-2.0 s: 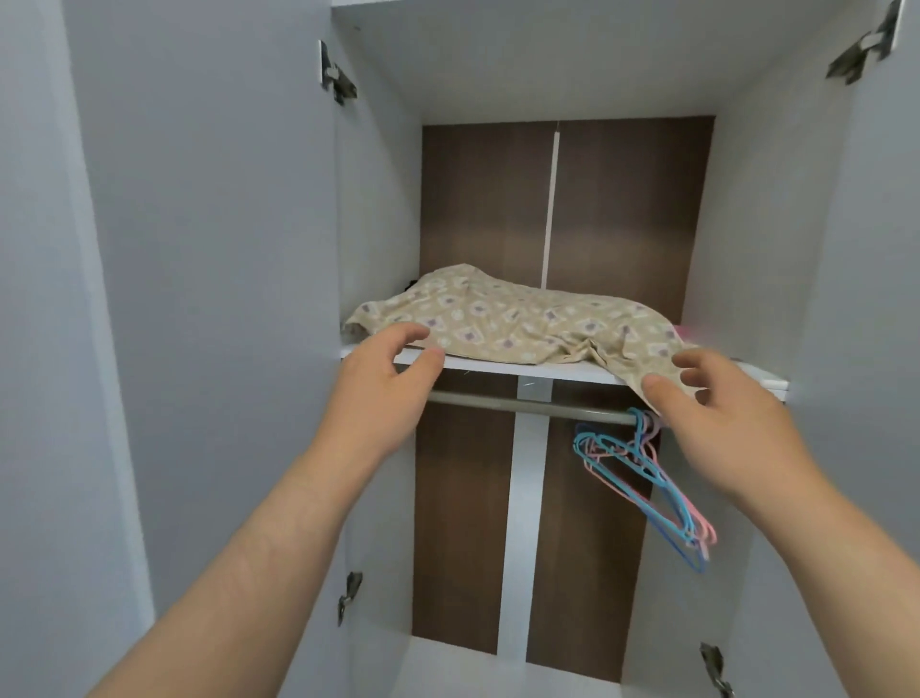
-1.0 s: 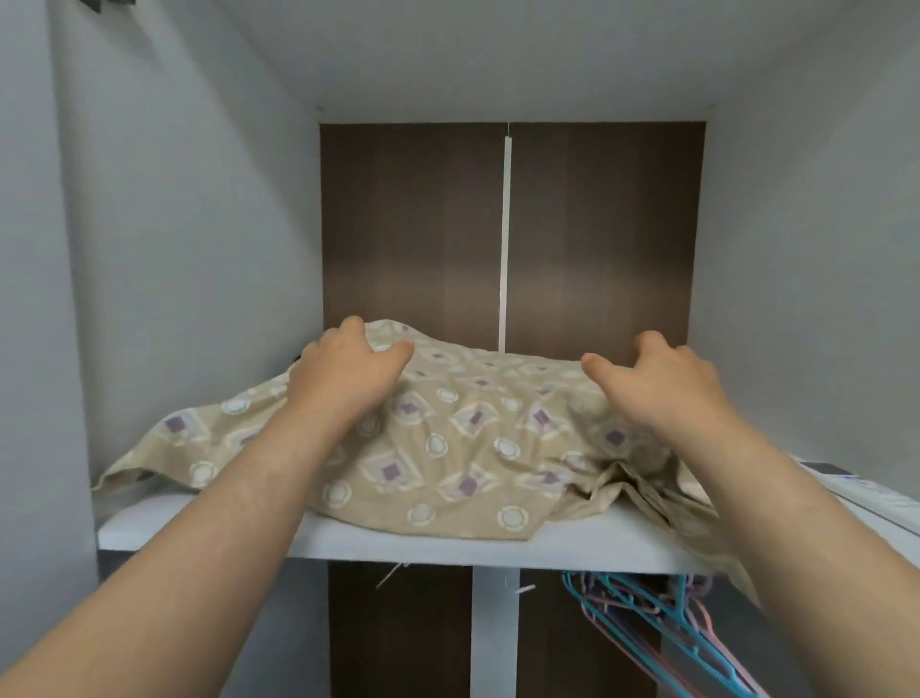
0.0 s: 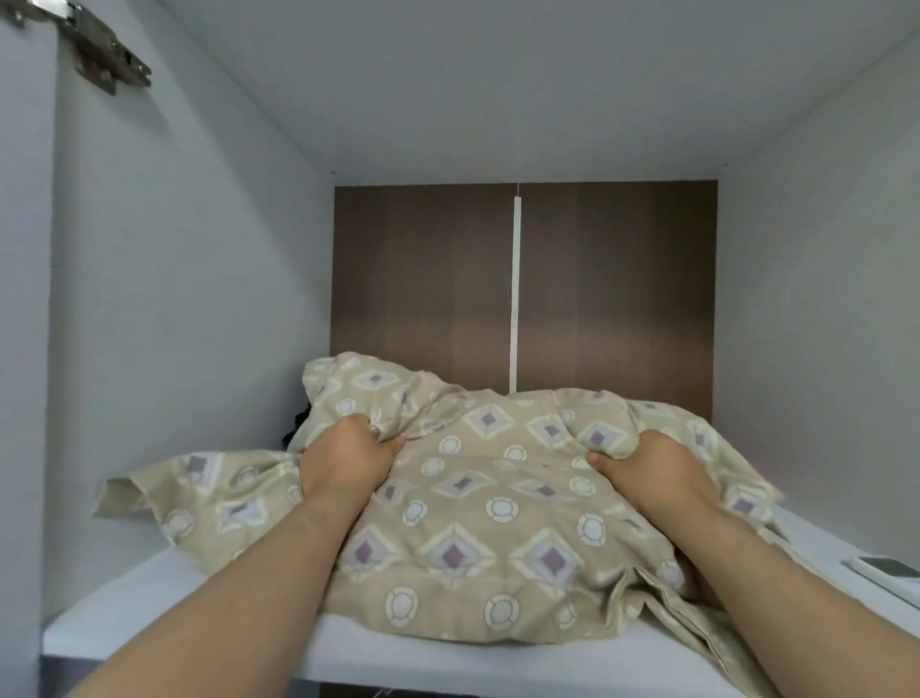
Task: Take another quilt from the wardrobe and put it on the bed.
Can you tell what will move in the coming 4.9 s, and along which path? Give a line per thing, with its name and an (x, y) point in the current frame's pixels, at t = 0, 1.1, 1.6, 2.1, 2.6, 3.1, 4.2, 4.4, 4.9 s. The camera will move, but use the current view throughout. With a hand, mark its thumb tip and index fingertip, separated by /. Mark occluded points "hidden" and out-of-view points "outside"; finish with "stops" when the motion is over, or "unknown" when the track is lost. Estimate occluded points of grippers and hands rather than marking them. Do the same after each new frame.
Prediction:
left hand: (401, 431)/(370, 446) (175, 623)/outside unknown

